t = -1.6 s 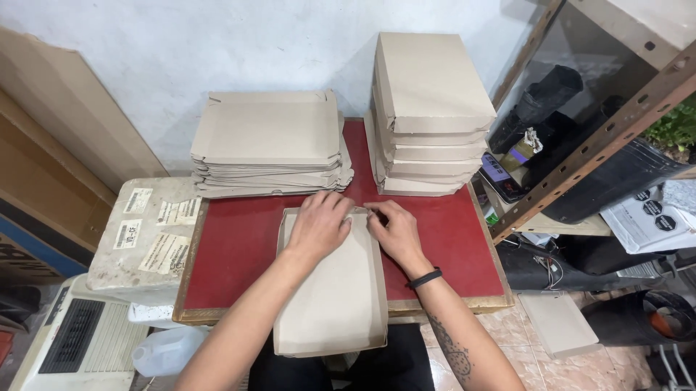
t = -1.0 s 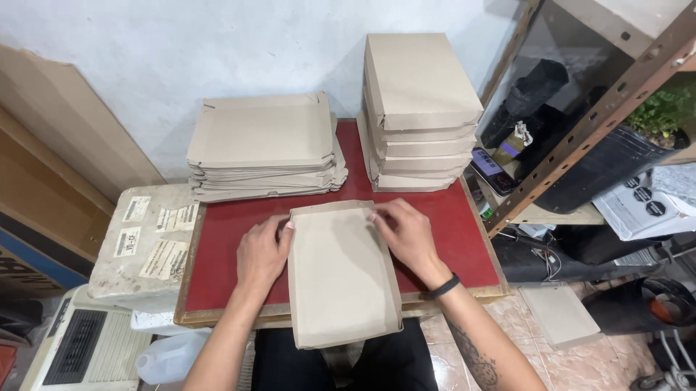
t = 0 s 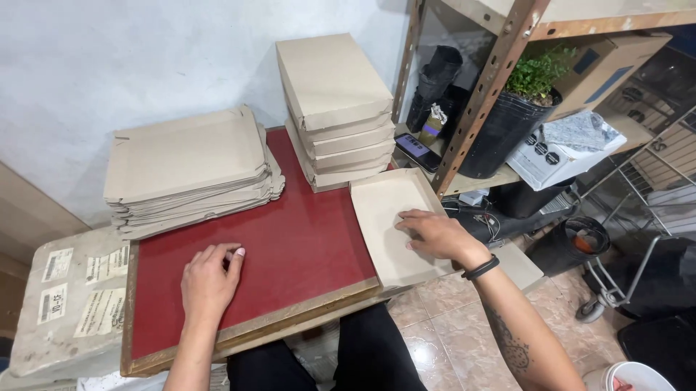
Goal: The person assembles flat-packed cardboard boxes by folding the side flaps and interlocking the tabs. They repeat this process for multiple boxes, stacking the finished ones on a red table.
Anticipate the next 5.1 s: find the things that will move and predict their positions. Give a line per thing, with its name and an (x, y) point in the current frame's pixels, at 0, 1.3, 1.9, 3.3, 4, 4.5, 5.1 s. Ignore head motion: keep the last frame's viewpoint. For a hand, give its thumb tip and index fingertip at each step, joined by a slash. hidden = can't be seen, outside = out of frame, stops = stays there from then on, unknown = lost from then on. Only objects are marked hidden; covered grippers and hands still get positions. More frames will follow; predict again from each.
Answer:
cardboard box base tray: (187, 155) (178, 151) (184, 179) (249, 302) stops
left hand: (240, 253)/(239, 249) (243, 255)/(243, 252) (230, 247)/(229, 246) (263, 239)/(263, 223) (262, 239)/(263, 230) stops
right hand: (408, 245)/(399, 230) (239, 176)/(234, 171) (250, 206)/(244, 199) (287, 218)/(278, 214) (279, 221)/(269, 222) stops

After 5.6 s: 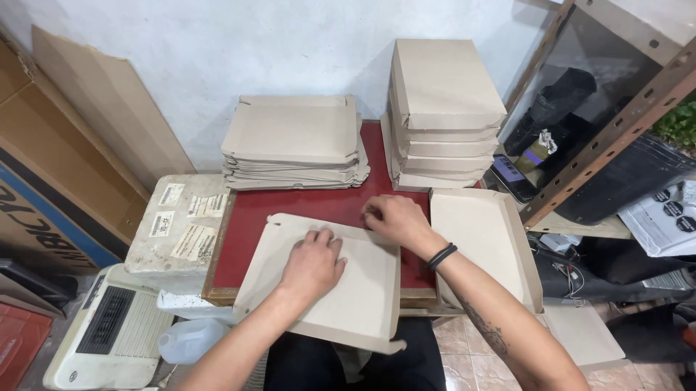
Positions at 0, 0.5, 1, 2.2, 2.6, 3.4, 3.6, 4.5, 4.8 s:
cardboard box base tray: (323, 280) (320, 284) (321, 287) (298, 277) (306, 259) (310, 262) (310, 264) (308, 262) (308, 256)
left hand: (343, 260)/(335, 245) (336, 266)/(354, 255) (339, 222)/(341, 208) (346, 243)/(339, 230) (350, 260)/(361, 249) (351, 224)/(354, 216) (351, 224)/(353, 217) (337, 239)/(322, 228) (333, 240)/(324, 226)
right hand: (368, 218)/(367, 216) (358, 211)/(352, 200) (362, 219)/(354, 206) (367, 223)/(369, 220) (366, 209)/(357, 202) (370, 214)/(362, 211) (367, 215)/(359, 211) (379, 229)/(372, 220) (379, 230)/(372, 225)

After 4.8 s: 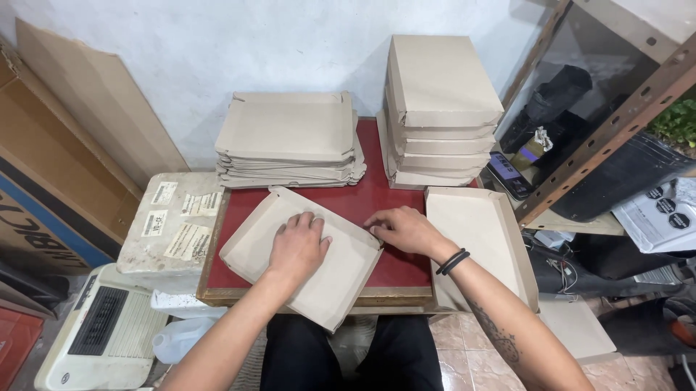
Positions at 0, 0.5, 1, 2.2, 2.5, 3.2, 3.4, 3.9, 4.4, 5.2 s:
folded cardboard box lid: (478, 249) (478, 249) (478, 249) (478, 249) (478, 249) (484, 252) (482, 254) (479, 259) (489, 268) (520, 237)
cardboard box base tray: (302, 255) (320, 270) (317, 272) (324, 266) (328, 263) (353, 262) (368, 265) (371, 262) (385, 263) (436, 282)
left hand: (328, 240)/(318, 225) (338, 265)/(349, 252) (332, 215)/(339, 201) (318, 218)/(315, 200) (295, 233)/(285, 219) (302, 229)/(301, 217) (321, 232)/(317, 224) (322, 232)/(319, 221) (339, 229)/(339, 215) (397, 236)/(398, 218)
right hand: (374, 229)/(367, 224) (354, 205)/(348, 196) (359, 202)/(349, 198) (364, 205)/(362, 199) (375, 206)/(373, 199) (456, 222)/(450, 212) (462, 244)/(451, 236) (443, 273)/(438, 261) (468, 343)/(464, 315) (598, 277)/(617, 277)

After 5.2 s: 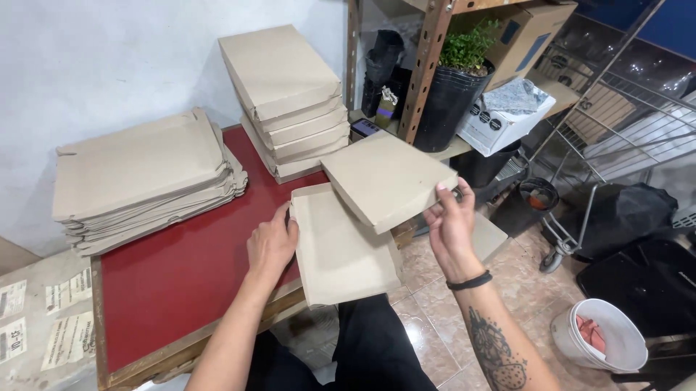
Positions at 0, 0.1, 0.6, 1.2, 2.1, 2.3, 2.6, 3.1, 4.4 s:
folded cardboard box lid: (388, 178) (382, 184) (372, 191) (361, 197) (354, 226) (352, 228) (350, 229) (347, 227) (348, 221)
cardboard box base tray: (343, 245) (344, 244) (350, 242) (359, 246) (355, 240) (354, 241) (352, 242) (349, 237) hidden
left hand: (292, 221)/(288, 206) (292, 220)/(289, 205) (296, 221)/(293, 206) (304, 220)/(303, 205) (301, 228)/(301, 212) (301, 232)/(301, 216) (300, 241)/(296, 223) (345, 307)/(316, 265) (367, 287)/(355, 244)
right hand: (449, 184)/(462, 179) (432, 198)/(452, 177) (420, 219)/(420, 199) (406, 216)/(403, 196) (409, 271)/(400, 248) (411, 273)/(401, 251) (410, 278)/(400, 255) (403, 278)/(395, 250) (401, 273)/(408, 262)

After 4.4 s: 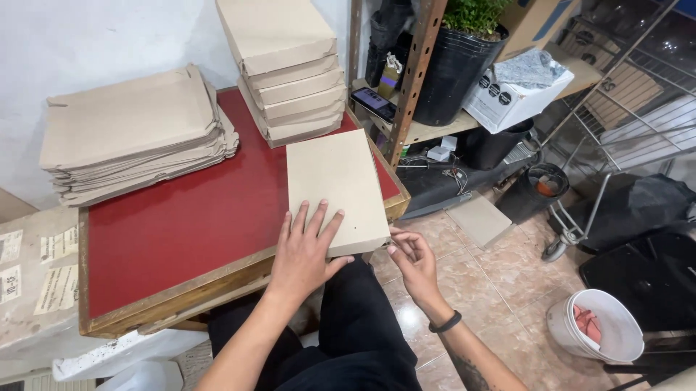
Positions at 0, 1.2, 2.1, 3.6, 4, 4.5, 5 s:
folded cardboard box lid: (336, 192) (335, 196) (328, 211) (304, 186) (303, 182) stops
left hand: (350, 259)/(340, 215) (318, 253)/(338, 221) (332, 269)/(346, 236) (352, 228)/(348, 187) (357, 216)/(353, 186) (358, 217)/(355, 186) (366, 215)/(356, 188)
right hand: (388, 248)/(395, 238) (384, 234)/(383, 214) (385, 197)/(383, 193) (373, 214)/(377, 206) (366, 215)/(378, 209) stops

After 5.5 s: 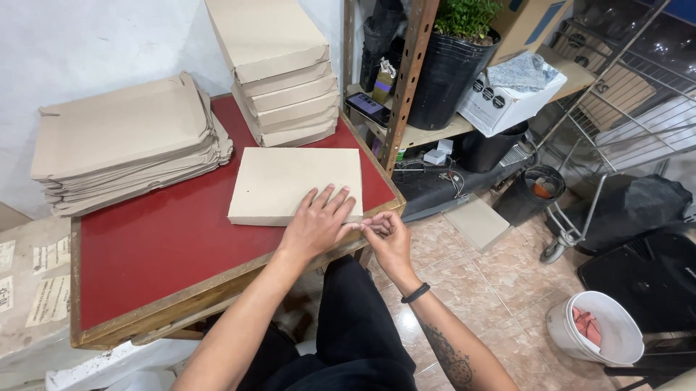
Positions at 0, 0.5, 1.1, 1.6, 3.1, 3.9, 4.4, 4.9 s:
folded cardboard box lid: (296, 186) (300, 193) (320, 216) (316, 208) (264, 14) stops
left hand: (358, 223)/(354, 199) (295, 199)/(302, 186) (273, 216)/(275, 205) (279, 226)/(268, 207) (241, 62)/(229, 44) (147, 161)/(145, 153) (156, 163)/(153, 164) (154, 175)/(150, 176)
right hand: (358, 226)/(372, 219) (363, 227)/(360, 208) (375, 214)/(377, 200) (350, 221)/(365, 192) (317, 41)/(326, 21) (279, 164)/(275, 152) (285, 163)/(282, 158) (284, 163)/(281, 161)

